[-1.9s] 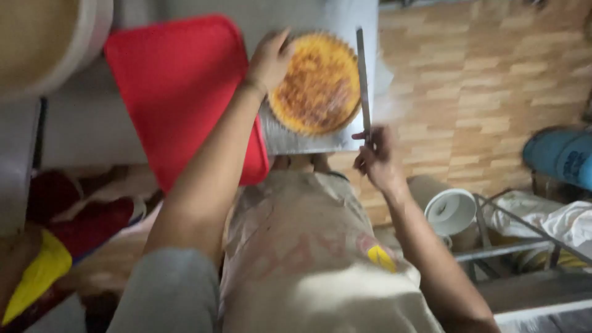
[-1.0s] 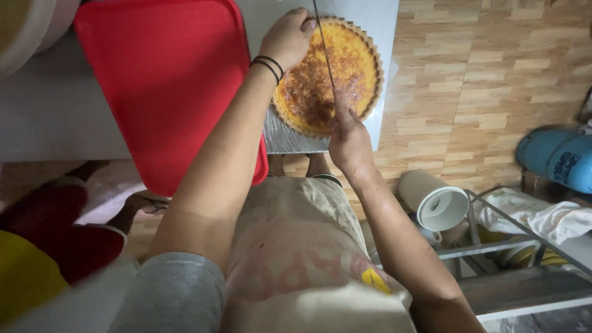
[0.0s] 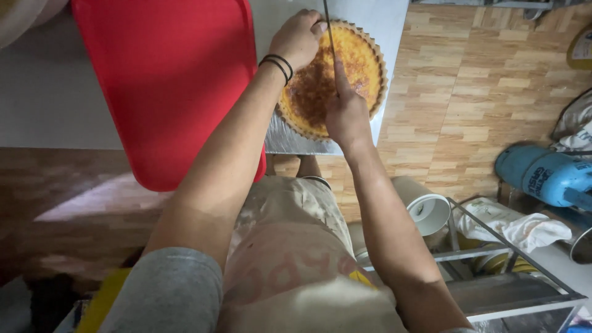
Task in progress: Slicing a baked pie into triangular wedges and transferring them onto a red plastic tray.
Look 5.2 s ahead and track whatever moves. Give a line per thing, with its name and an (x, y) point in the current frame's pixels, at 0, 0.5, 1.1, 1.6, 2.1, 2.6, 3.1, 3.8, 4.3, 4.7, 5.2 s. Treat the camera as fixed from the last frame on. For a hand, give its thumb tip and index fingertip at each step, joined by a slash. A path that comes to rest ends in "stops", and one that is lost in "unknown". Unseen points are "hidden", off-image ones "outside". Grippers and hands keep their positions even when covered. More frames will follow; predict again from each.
long knife: (333, 51) (330, 63) (327, 49) (327, 55) (327, 49) (361, 60) (349, 137) (332, 146) (332, 155) (332, 156) (330, 142)
left hand: (322, 22)/(321, 26) (323, 25)/(323, 30) (323, 26)/(314, 36) (323, 32)/(317, 43) (326, 27)/(316, 40) (318, 29)/(319, 22) (318, 131)/(309, 125) (325, 132)/(311, 123) (329, 132)/(313, 122) stops
right hand: (342, 104)/(339, 58) (339, 119)/(337, 76) (333, 94)/(335, 59) (333, 104)/(335, 65) (334, 109)/(335, 64) (355, 112)/(374, 82) (353, 178)/(341, 178) (338, 183)/(328, 186) (339, 192)/(329, 197) (340, 193)/(331, 198) (336, 178)/(330, 181)

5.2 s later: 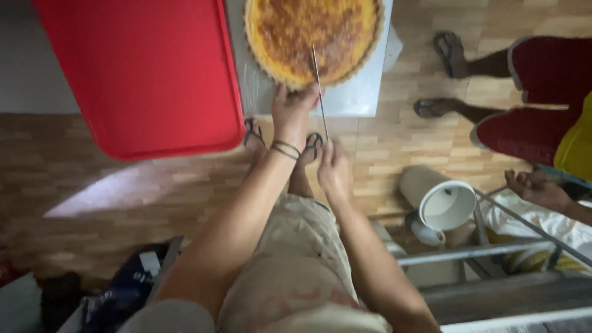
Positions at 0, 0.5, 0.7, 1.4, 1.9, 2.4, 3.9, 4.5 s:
long knife: (321, 100) (320, 92) (321, 102) outside outside outside (308, 7) (308, 19)
baked pie: (314, 31) (315, 30) (315, 29) (310, 18) stops
right hand: (330, 142)/(324, 149) (324, 138)/(317, 146) (327, 146)/(319, 154) (329, 62)/(331, 17) (320, 49)/(318, 5) (321, 38)/outside (321, 56)/(317, 19) (315, 70)/(314, 26)

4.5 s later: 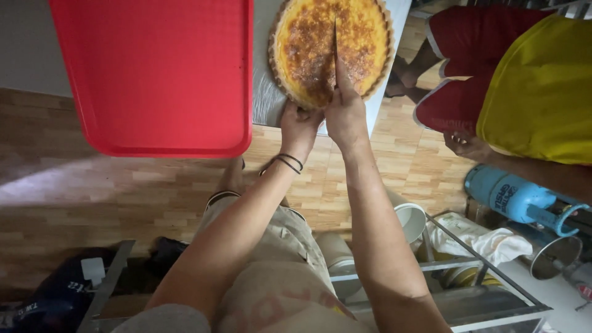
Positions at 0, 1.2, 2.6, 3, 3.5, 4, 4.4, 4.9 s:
long knife: (335, 51) (332, 92) (326, 120) (327, 121) (327, 164) (371, 228) (359, 159) (333, 149)
baked pie: (330, 49) (330, 52) (334, 57) (336, 56) (335, 65) (336, 55) stops
red plastic tray: (157, 67) (157, 67) (157, 67) (157, 67) (157, 67) (160, 35) (173, 43) (170, 45)
left hand: (329, 104)/(316, 92) (331, 103)/(313, 92) (329, 120)/(293, 96) (327, 118)/(300, 100) (330, 125)/(301, 112) (103, 113)/(82, 118) (73, 77)/(42, 77) outside
right hand: (334, 95)/(339, 57) (330, 127)/(332, 94) (319, 159)/(326, 131) (315, 161)/(327, 130) (321, 204)/(327, 174) (363, 226)/(370, 202) (356, 196)/(360, 177) (326, 170)/(333, 151)

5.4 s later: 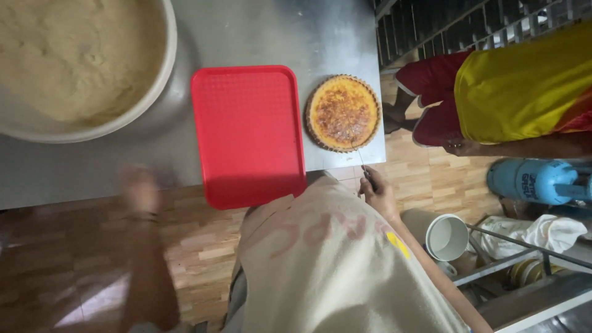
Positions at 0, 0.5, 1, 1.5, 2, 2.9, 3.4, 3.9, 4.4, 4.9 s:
long knife: (364, 166) (383, 104) (403, 92) (369, 63) (368, 65) (378, 67) (422, 118) (454, 133) (413, 159) (375, 144)
baked pie: (343, 114) (343, 114) (343, 114) (343, 115) (342, 110) (357, 108) (362, 124) (341, 134) (344, 129) (347, 126)
baked pie half: hidden hidden hidden hidden (316, 123) (286, 79) stops
red plastic tray: (249, 135) (248, 136) (231, 146) stops
left hand: (126, 175)/(126, 162) (207, 174)/(201, 175) (253, 152)/(237, 145) (309, 112)/(306, 112) (307, 104)/(303, 104) (310, 115)/(305, 108) (359, 150)/(348, 147) (324, 145)/(317, 142) (329, 135)/(319, 133) (362, 144)/(351, 149)
right hand: (363, 179)/(362, 167) (387, 141)/(387, 131) (409, 125)/(408, 121) (374, 99)/(372, 96) (367, 95)/(367, 97) (375, 98)/(373, 99) (416, 145)/(411, 146) (442, 161)/(438, 160) (408, 191)/(405, 189) (384, 170)/(376, 173)

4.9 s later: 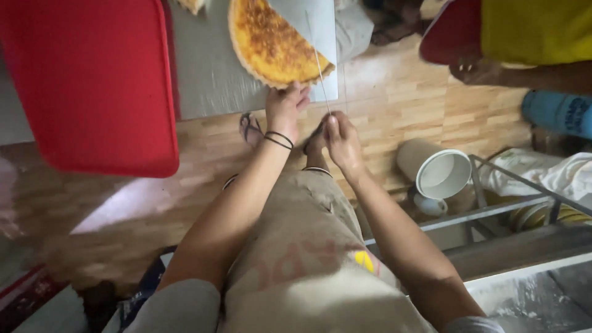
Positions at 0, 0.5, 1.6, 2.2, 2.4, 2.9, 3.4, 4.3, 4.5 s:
long knife: (321, 76) (307, 67) (308, 75) (309, 77) (309, 74) (312, 92) (308, 80) (304, 62) (304, 62)
left hand: (299, 77)/(291, 83) (309, 81)/(294, 85) (307, 80)/(294, 86) (306, 79)/(305, 89) (307, 79)/(303, 93) (307, 74)/(296, 81) (304, 77)/(300, 93) (305, 75)/(300, 79) (305, 75)/(301, 84)
right hand: (330, 116)/(322, 119) (321, 112)/(310, 121) (321, 122)/(313, 132) (321, 122)/(315, 132) (321, 117)/(318, 132) (323, 133)/(316, 140) (323, 122)/(318, 134) (316, 97)/(313, 111) (316, 97)/(314, 113)

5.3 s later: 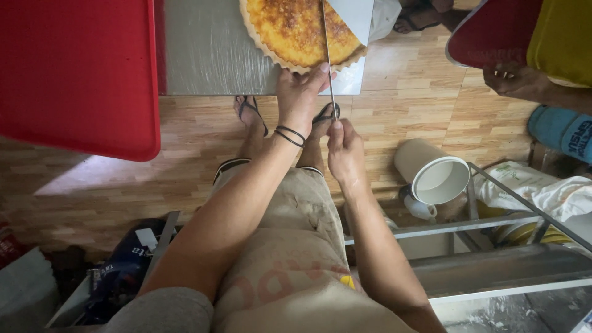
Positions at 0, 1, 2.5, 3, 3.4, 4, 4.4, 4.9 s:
long knife: (329, 65) (329, 64) (327, 54) (328, 90) (328, 92) (329, 96) (331, 109) (399, 180)
baked pie: (299, 32) (298, 30) (295, 21) (296, 24) (296, 26) (296, 17) (295, 19) (293, 24)
left hand: (327, 65)/(321, 66) (327, 65)/(312, 72) (333, 63)/(314, 70) (336, 80)/(305, 80) (336, 80)/(299, 73) (336, 78)/(312, 76) (336, 80)/(298, 76) (348, 73)/(346, 74)
right hand: (338, 121)/(331, 136) (337, 122)/(331, 137) (336, 93)/(322, 107) (330, 95)/(322, 95) (334, 97)/(322, 111) (336, 99)/(324, 107) (334, 125)/(327, 129) (404, 197)/(401, 197)

